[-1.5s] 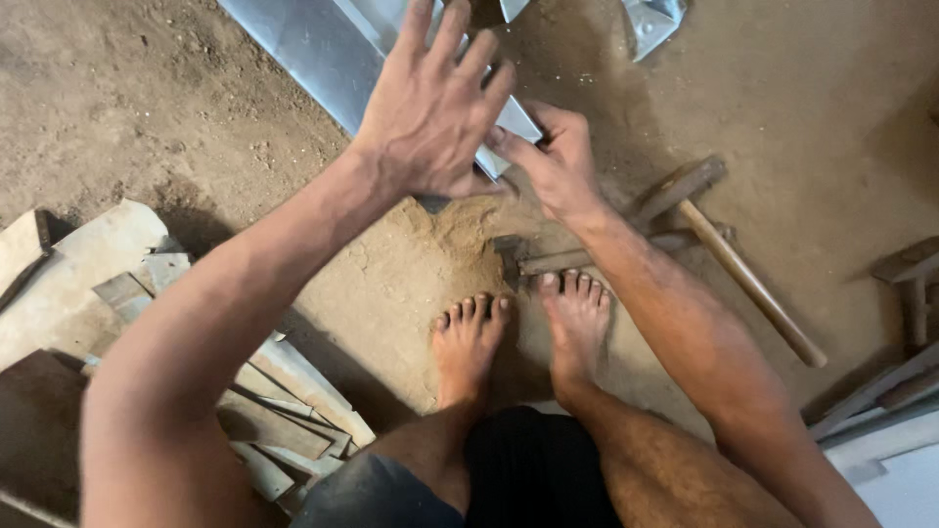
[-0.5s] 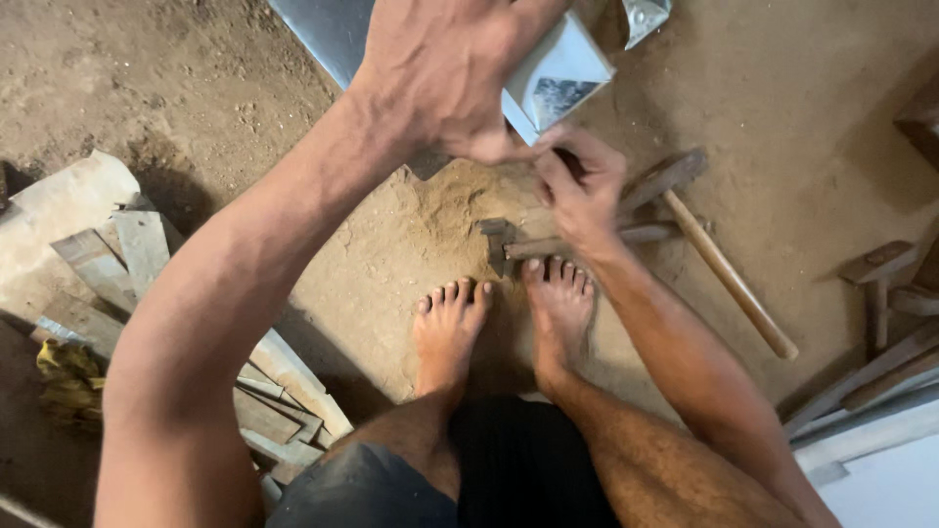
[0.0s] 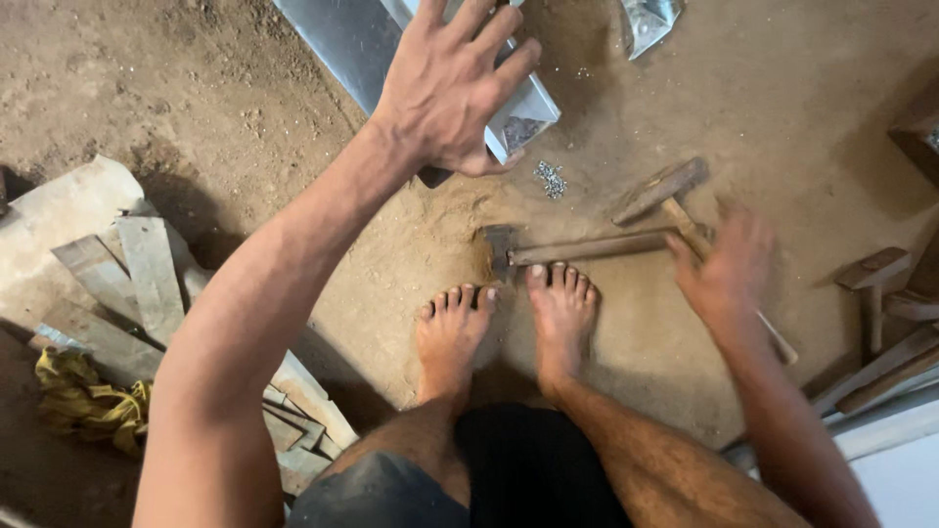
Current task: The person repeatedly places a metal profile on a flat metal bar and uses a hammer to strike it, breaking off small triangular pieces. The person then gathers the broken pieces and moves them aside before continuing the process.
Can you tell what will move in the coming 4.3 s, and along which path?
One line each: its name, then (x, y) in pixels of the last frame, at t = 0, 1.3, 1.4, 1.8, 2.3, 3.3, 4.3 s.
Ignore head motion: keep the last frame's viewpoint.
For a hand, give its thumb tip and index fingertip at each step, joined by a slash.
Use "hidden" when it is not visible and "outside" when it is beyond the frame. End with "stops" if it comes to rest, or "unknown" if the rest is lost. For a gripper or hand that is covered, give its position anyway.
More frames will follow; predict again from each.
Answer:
ribbed silver metal profile: (469, 59) (457, 18) (466, 30) (465, 39) (462, 35) (470, 32) (395, 19)
hammer with a light wooden handle: (704, 249) (642, 216) (697, 272) (646, 237) (654, 264) (819, 317) (727, 216)
left hand: (506, 150)/(522, 41) (502, 150)/(525, 44) (509, 151)/(526, 47) (512, 154)/(527, 45) (504, 153)/(521, 51) (509, 149)/(522, 51) (427, 73)/outside
right hand: (675, 235)/(716, 208) (647, 266)/(660, 269) (650, 276)/(659, 268) (629, 256)/(643, 264) (643, 285)/(654, 265) (868, 376)/(861, 334) (575, 262)/(587, 235)

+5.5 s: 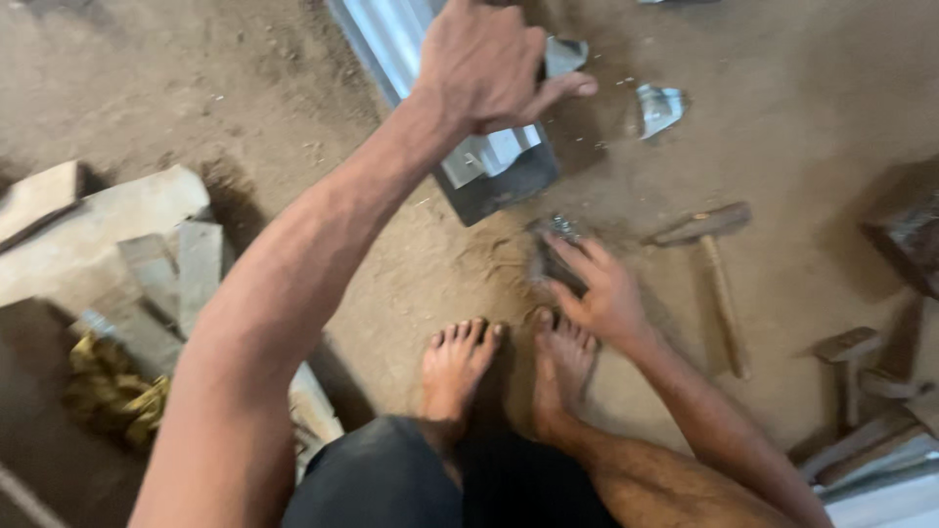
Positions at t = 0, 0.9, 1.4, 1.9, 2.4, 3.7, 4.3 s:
ribbed silver metal profile: (433, 73) (440, 65) (444, 60) (449, 98) (449, 89) (444, 84) (440, 81)
hammer with a dark handle: (575, 279) (569, 321) (569, 321) (569, 321) (569, 321) (616, 203) (597, 206)
small triangular metal piece: (660, 109) (776, 238) (740, 238) (593, 267) (573, 264) (492, 183) (483, 175)
right hand: (561, 272)/(567, 234) (774, 243)/(786, 231) (722, 247)/(752, 223) (564, 245)/(592, 208) (544, 269)/(577, 213) (600, 205)/(621, 205) (585, 192)/(601, 188)

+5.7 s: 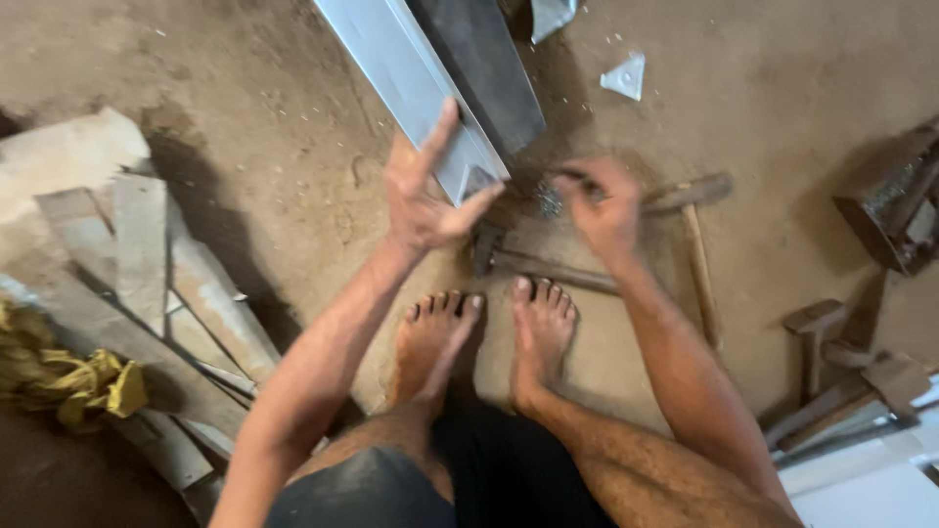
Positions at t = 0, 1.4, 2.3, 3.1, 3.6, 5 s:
ribbed silver metal profile: (411, 81) (384, 91) (411, 80) (413, 78) (426, 73) hidden
hammer with a light wooden handle: (698, 249) (700, 238) (602, 275) (569, 212) (792, 343) (670, 259)
small triangular metal piece: (475, 183) (447, 189) (477, 169) (473, 171) (480, 165) hidden
left hand: (497, 191)/(450, 104) (474, 193)/(426, 100) (491, 173)/(451, 91) stops
right hand: (554, 186)/(558, 168) (688, 250)/(731, 238) (586, 268)/(600, 254) (589, 259)/(614, 257) (661, 329)/(679, 287) (542, 184)/(550, 172)

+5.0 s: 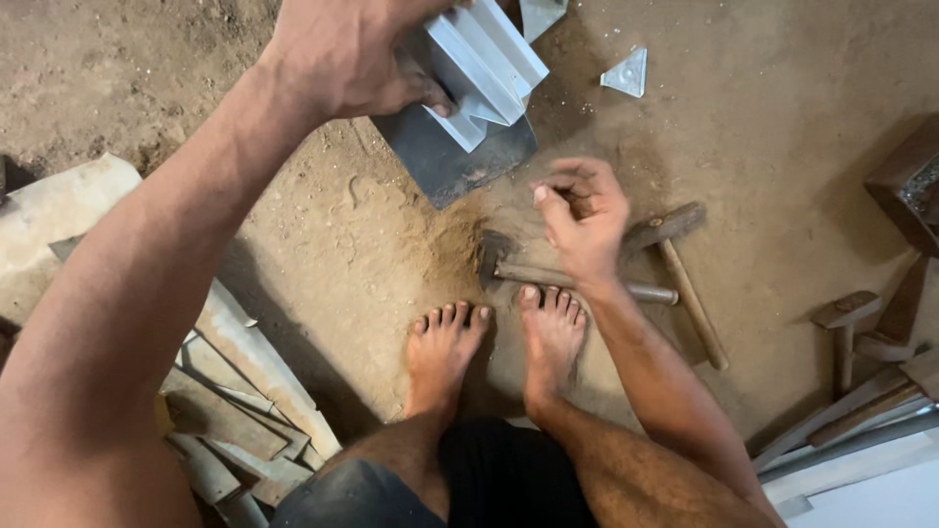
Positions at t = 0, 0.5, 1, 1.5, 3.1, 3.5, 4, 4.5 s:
ribbed silver metal profile: hidden (470, 50) (529, 71) (469, 75) hidden (499, 97) (491, 90) (504, 96)
hammer with a light wooden handle: (681, 274) (681, 274) (681, 274) (681, 274) (677, 286) (657, 279) (617, 221) (685, 311)
small triangular metal piece: hidden (497, 129) hidden hidden hidden (528, 152) (523, 151) (531, 146)
right hand: (543, 191)/(552, 178) (509, 162)/(540, 88) (543, 116)/(533, 92) (510, 159)/(505, 152) (680, 334)/(691, 313) (656, 331)/(660, 322) (644, 301)/(653, 288) (652, 312)/(672, 295)

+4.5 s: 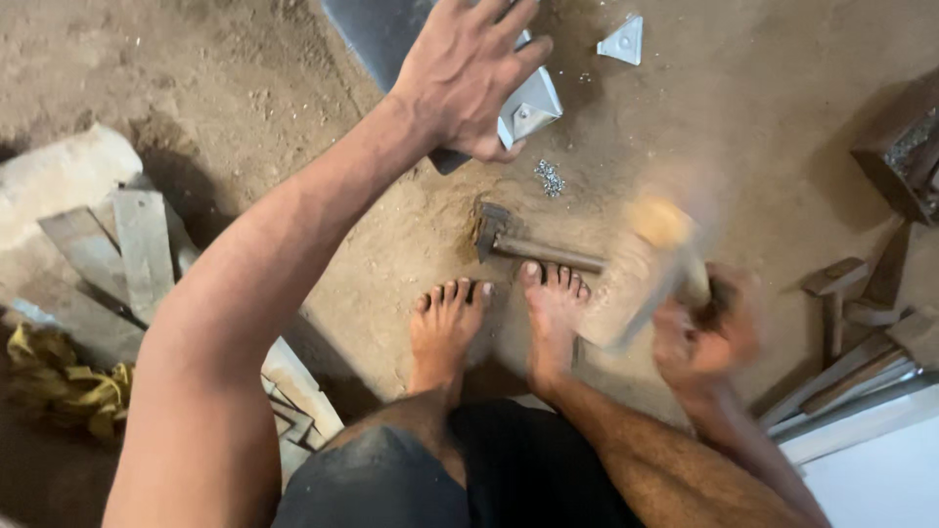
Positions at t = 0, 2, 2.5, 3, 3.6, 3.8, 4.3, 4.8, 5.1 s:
ribbed silver metal profile: (502, 66) hidden hidden outside outside outside outside outside outside
hammer with a light wooden handle: (687, 271) (716, 217) stops
hammer with a dark handle: (558, 257) (535, 168) (467, 211) (556, 244) (558, 255) stops
right hand: (653, 275)/(672, 258) (544, 197)/(567, 140) (482, 213)/(486, 160) (537, 258)/(536, 213) (502, 183)/(505, 110) (368, 54)/outside (328, 19)/outside (337, 18)/outside outside

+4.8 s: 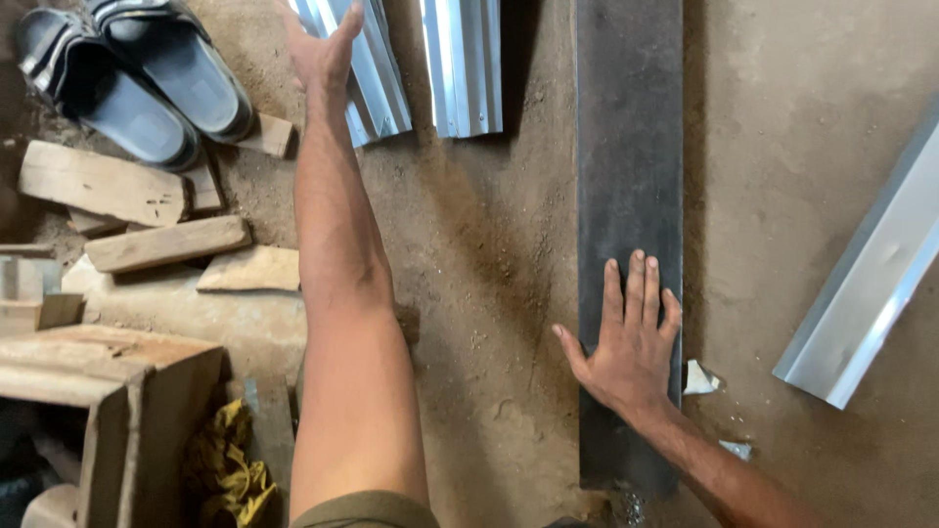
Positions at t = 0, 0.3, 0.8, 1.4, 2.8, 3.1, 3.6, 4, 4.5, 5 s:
ribbed silver metal profile: (873, 264) (873, 264) (873, 264) (714, 301) (611, 373) (609, 368) (605, 369) (607, 352) (598, 377) (606, 379)
small triangular metal piece: (700, 380) (700, 380) (700, 380) hidden outside outside outside (641, 524) (624, 497) (606, 469)
left hand: outside (504, 133)/(513, 73) (677, 468)/(683, 405) outside/(716, 476) (598, 490)/(650, 455) (597, 492)/(649, 449) (606, 484)/(642, 454) (593, 463)/(649, 449) (618, 518)/(621, 460) (606, 479)/(620, 423)
right hand: (562, 328)/(617, 266) (579, 308)/(611, 254) (762, 387)/(809, 301) (615, 524)/(640, 483) outside/(673, 513) (641, 518)/(685, 519) (624, 519)/(667, 505) outside/(698, 504) outside/(662, 512) outside

